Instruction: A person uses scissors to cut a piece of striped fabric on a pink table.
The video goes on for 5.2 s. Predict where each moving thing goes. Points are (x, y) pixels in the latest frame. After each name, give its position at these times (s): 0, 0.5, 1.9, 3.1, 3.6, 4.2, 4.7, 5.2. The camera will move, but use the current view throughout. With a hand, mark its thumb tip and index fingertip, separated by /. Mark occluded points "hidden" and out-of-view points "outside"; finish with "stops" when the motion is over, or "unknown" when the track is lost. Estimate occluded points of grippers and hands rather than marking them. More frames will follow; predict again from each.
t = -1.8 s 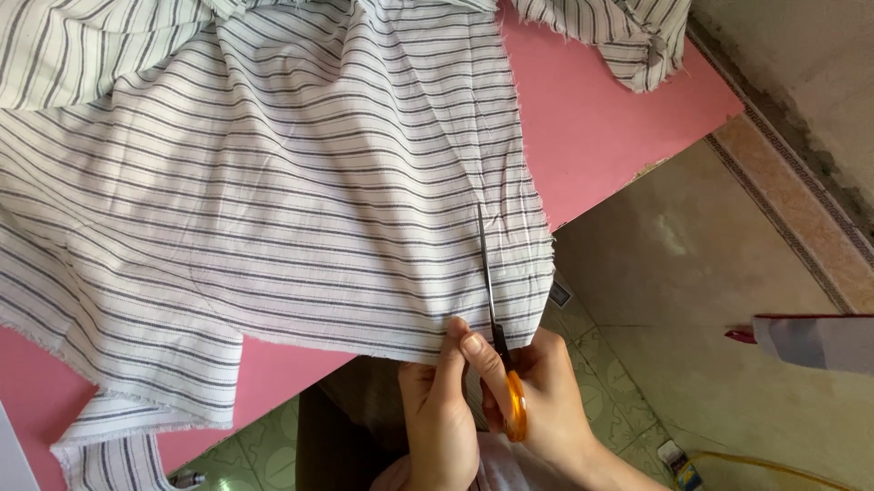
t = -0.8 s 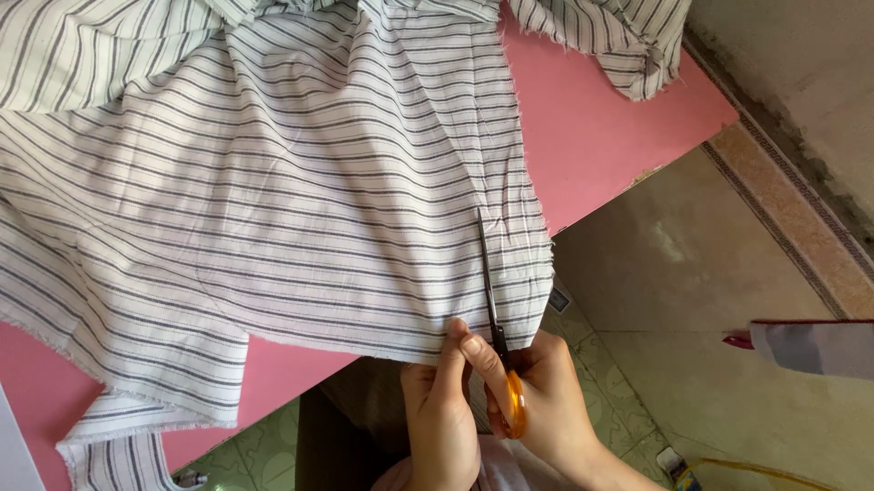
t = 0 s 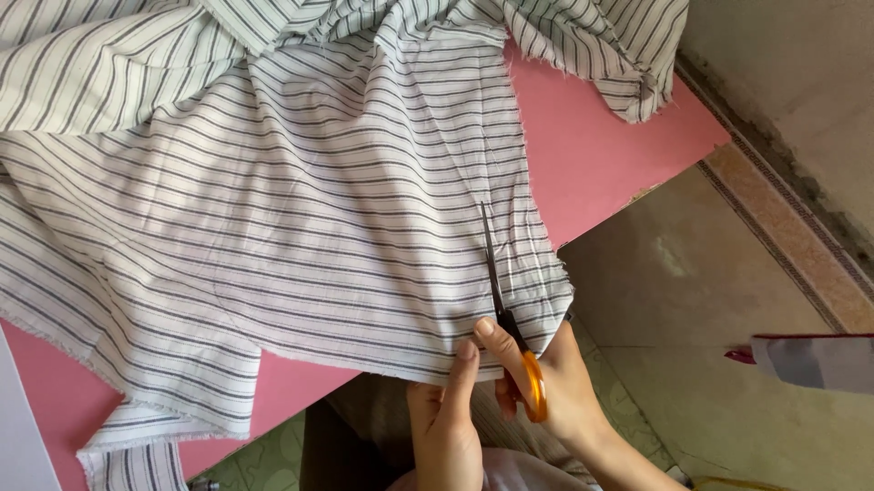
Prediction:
orange-handled scissors: (505, 318) (499, 297) (497, 301) (499, 280) (485, 273) (485, 280) (547, 322) (576, 330)
white striped fabric: (317, 207) (312, 207) (310, 208) (310, 209) (312, 209) (306, 208) (286, 186) (318, 192)
left hand: (471, 329)/(460, 302) (469, 353)/(452, 325) (468, 353)/(460, 324) (472, 363)/(453, 327) (460, 395)/(442, 354) (437, 391)/(414, 339) (394, 373)/(412, 344) (484, 253)/(462, 158)
right hand: (483, 320)/(501, 343) (469, 299)/(486, 325) (465, 303)/(466, 319) (464, 285)/(460, 318) (450, 273)/(450, 325) (454, 279)/(459, 352) (530, 336)/(514, 302) (573, 349)/(545, 330)

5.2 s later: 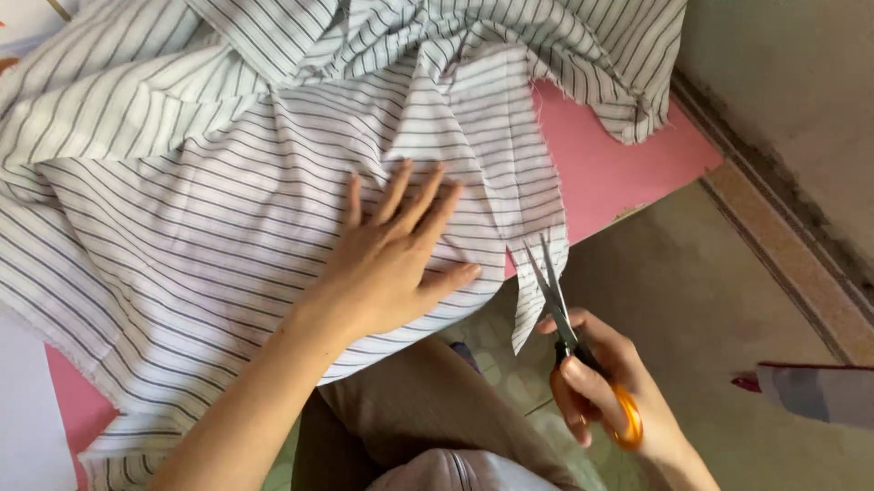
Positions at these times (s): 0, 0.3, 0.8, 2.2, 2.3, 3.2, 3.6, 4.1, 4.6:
orange-handled scissors: (569, 341) (556, 348) (523, 325) (510, 293) (509, 293) (506, 294) (506, 295) (505, 295) (509, 284)
white striped fabric: (328, 211) (336, 210) (345, 190) (344, 181) (343, 181) (341, 181) (337, 181) (329, 181) (319, 174)
left hand: (482, 267)/(460, 180) (490, 316)/(481, 253) (488, 276)/(473, 281) (480, 279)/(472, 280) (480, 279)/(469, 282) (480, 279)/(469, 282) (478, 279)/(467, 282) stops
right hand: (566, 359)/(541, 341) (541, 358)/(545, 383) (497, 334)/(516, 356) (483, 291)/(491, 333) (480, 293)/(495, 334) (479, 297)/(495, 331) (476, 299)/(500, 335) (476, 300)/(494, 334) (485, 285)/(495, 329)

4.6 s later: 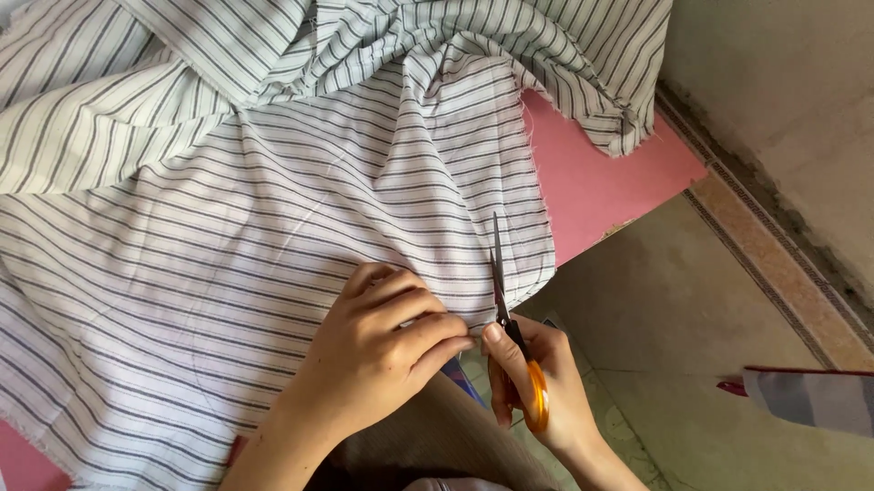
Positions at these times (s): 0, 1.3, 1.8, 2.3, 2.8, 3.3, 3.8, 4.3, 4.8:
orange-handled scissors: (507, 323) (500, 489) (530, 433) (528, 457) (526, 487) outside (504, 455) (498, 439) (491, 430)
white striped fabric: (294, 221) (336, 242) (293, 294) (269, 333) (266, 322) (271, 325) (300, 306) (307, 299) (306, 295)
left hand: (471, 331)/(457, 333) (208, 363)/(161, 273) (399, 426)/(371, 382) outside/(449, 467) (354, 460)/(350, 461) (401, 464)/(390, 469) (464, 441)/(469, 456) (469, 437)/(469, 445) (434, 417)/(436, 416)
right hand: (481, 327)/(493, 372) outside (519, 460)/(480, 430) unknown

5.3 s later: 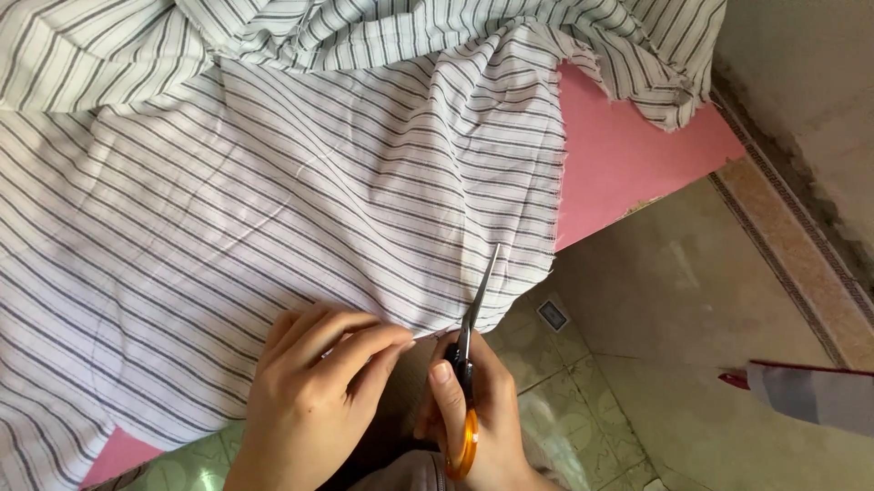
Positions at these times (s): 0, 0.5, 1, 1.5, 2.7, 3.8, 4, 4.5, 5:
orange-handled scissors: (462, 353) (455, 354) (452, 354) (448, 355) (451, 354) (445, 457) (458, 454) (450, 436) (467, 449)
white striped fabric: (280, 166) (269, 173) (263, 179) (261, 179) (256, 179) (267, 177) (272, 171) (255, 187) (237, 208)
left hand: (402, 331)/(402, 332) (396, 334)/(395, 332) (392, 335)/(388, 337) (390, 335)/(385, 335) (389, 336)/(384, 336) (156, 294)/(100, 208) (139, 288)/(66, 177) (325, 377)/(315, 319) (423, 373)/(416, 369)
right hand: (433, 361)/(433, 381) (428, 355)/(426, 378) (424, 357)/(424, 383) (421, 358)/(418, 378) (416, 362)/(425, 372) outside outside (425, 462)/(422, 437) outside/(434, 463)

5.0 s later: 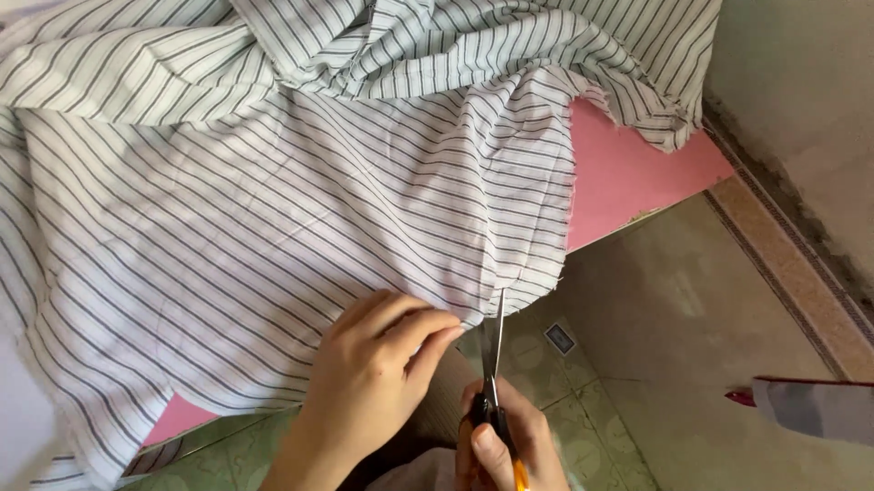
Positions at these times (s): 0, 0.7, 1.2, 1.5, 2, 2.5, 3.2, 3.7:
orange-handled scissors: (490, 396) (481, 344) (478, 340) (476, 339) (475, 336) (476, 336) (475, 337) (538, 396)
white striped fabric: (328, 184) (327, 171) (329, 172) (330, 171) (330, 170) (332, 171) (330, 171) (301, 184)
left hand: (458, 325)/(452, 321) (451, 322)/(459, 313) (445, 319)/(458, 311) (449, 318)/(457, 313) (448, 315)/(454, 311) (450, 316)/(456, 312) (451, 316)/(455, 312) (404, 330)/(396, 274)
right hand: (475, 423)/(460, 413) (461, 348)/(448, 342) (456, 341)/(446, 336) (455, 340)/(444, 343) (455, 340)/(442, 345) (456, 341)/(443, 347) (455, 344)/(442, 350) (516, 419)/(496, 410)

